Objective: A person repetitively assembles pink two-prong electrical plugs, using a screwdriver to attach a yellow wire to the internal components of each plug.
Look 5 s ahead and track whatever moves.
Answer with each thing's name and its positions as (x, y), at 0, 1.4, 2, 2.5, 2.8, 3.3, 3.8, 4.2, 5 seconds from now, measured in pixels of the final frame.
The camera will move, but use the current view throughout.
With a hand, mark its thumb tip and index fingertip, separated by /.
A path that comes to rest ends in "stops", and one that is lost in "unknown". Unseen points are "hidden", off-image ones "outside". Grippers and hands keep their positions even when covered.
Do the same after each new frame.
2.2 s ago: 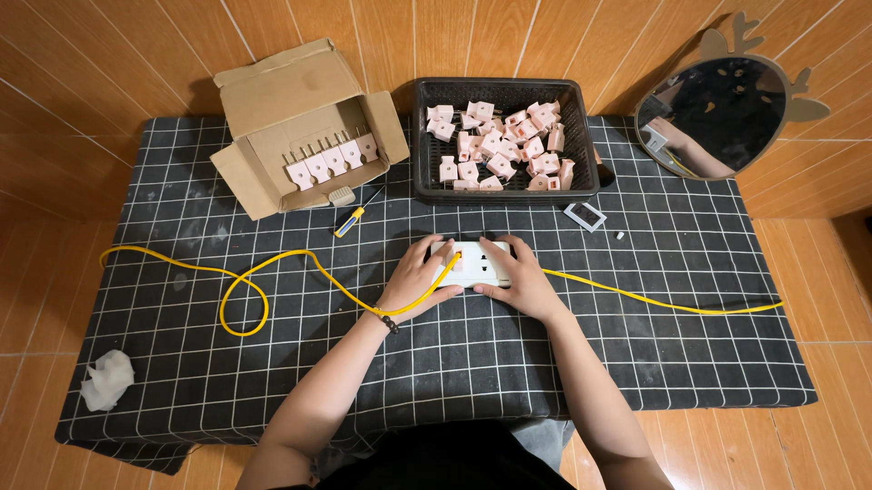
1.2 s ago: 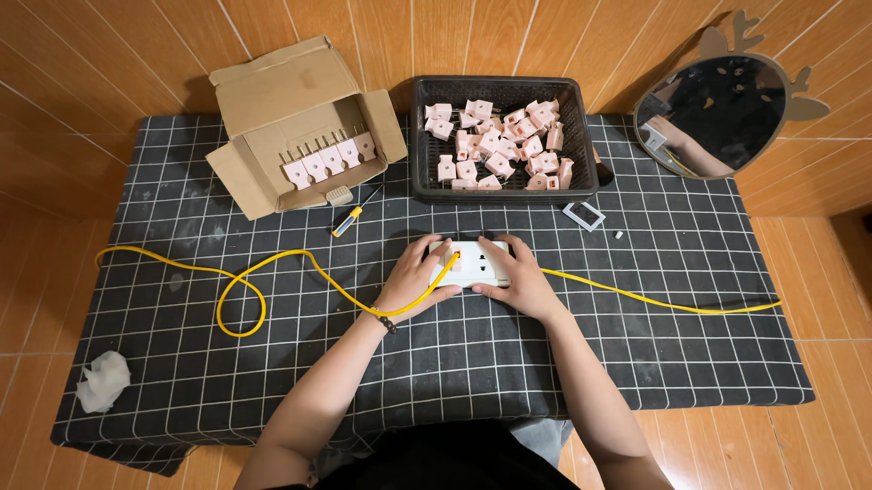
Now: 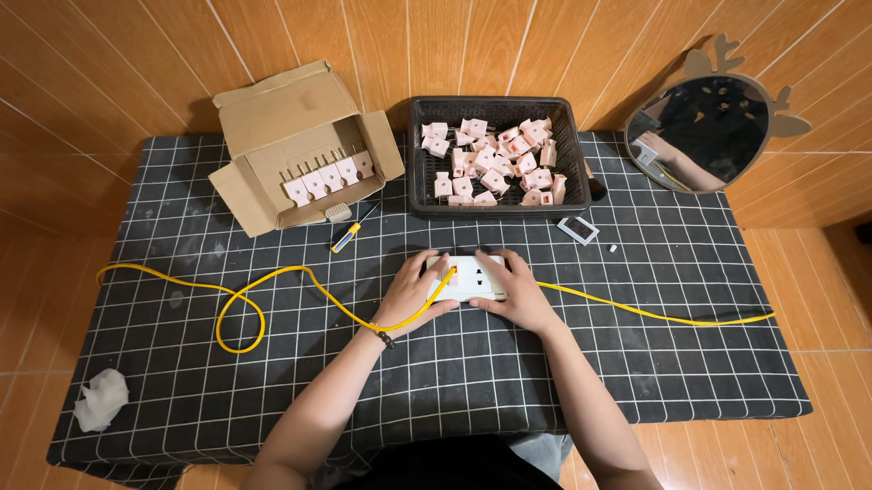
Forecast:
pink plug with yellow wire: (451, 274) (451, 274) (451, 274) (451, 274) (451, 274) (450, 275) (487, 270) (481, 273) (481, 275)
left hand: (456, 303)/(446, 254) (459, 301)/(445, 243) (458, 303)/(446, 253) (456, 301)/(435, 240) (460, 297)/(448, 245) (459, 278)/(457, 260) (494, 279)/(490, 264) (481, 282)/(479, 263) (447, 304)/(447, 257)
right hand: (472, 306)/(479, 252) (470, 305)/(490, 237) (473, 306)/(480, 253) (470, 304)/(485, 246) (472, 304)/(482, 252) (473, 306)/(481, 253) (474, 307)/(494, 242) (473, 308)/(485, 252) (473, 308)/(487, 248)

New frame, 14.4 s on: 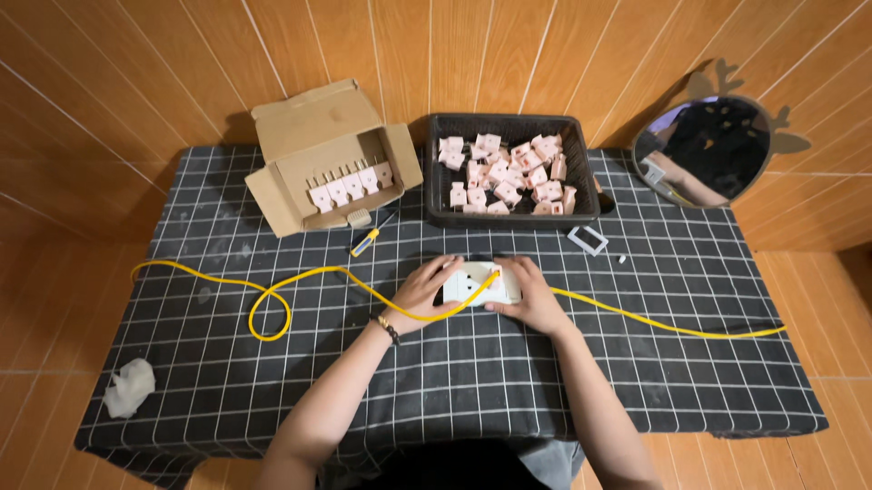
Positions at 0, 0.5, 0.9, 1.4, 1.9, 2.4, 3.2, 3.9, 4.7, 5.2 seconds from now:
right hand: (487, 310)/(495, 258) (485, 311)/(501, 253) (484, 310)/(495, 259) (486, 309)/(499, 253) (485, 310)/(495, 258) (481, 305)/(502, 245) (487, 300)/(507, 242) (495, 293)/(501, 250) (486, 308)/(498, 249) (487, 306)/(513, 241)

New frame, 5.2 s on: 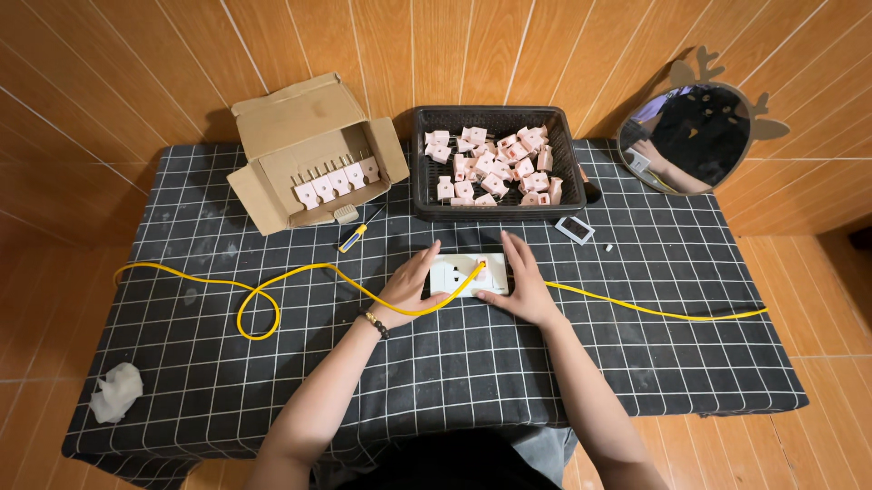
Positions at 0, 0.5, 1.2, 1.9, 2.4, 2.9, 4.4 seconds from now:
pink plug with yellow wire: (482, 269) (482, 269) (482, 269) (482, 269) (482, 269) (482, 269) (464, 298)
left hand: (448, 294)/(441, 243) (450, 296)/(449, 255) (450, 295)/(442, 244) (449, 293)/(442, 242) (449, 293)/(440, 241) (448, 293)/(448, 252) (464, 311)/(470, 296)
right hand: (476, 298)/(501, 232) (474, 301)/(489, 238) (474, 301)/(492, 235) (474, 302)/(488, 239) (475, 301)/(492, 238) (475, 301)/(481, 249) (466, 310)/(476, 267)

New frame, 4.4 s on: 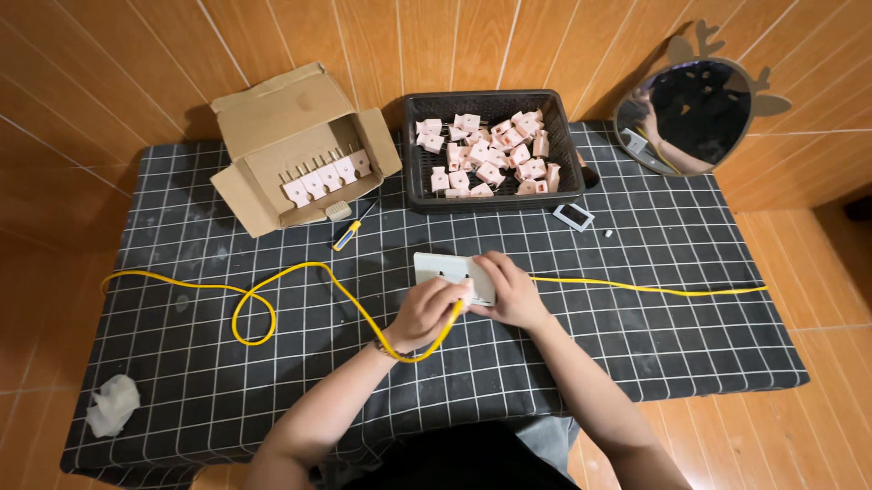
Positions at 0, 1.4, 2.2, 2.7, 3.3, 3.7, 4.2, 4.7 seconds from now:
white power strip: (455, 278) (655, 223) stops
pink plug with yellow wire: (463, 293) (454, 243) (479, 239) (490, 238) (484, 241) (479, 241) stops
yellow and blue screwdriver: (352, 230) (352, 230) (353, 226) (405, 244) (424, 257) (417, 255) stops
left hand: (463, 305)/(470, 290) (439, 269)/(447, 244) (349, 247)/(349, 231) (396, 247)/(406, 238) (423, 267)/(426, 254) (414, 261)/(419, 250) (411, 257)/(414, 248) (409, 253)/(418, 249)
right hand: (466, 304)/(474, 259) (490, 246)/(470, 256) (492, 233)/(466, 225) (502, 232)/(476, 221) (494, 235)/(475, 224) (478, 243)/(475, 229) stops

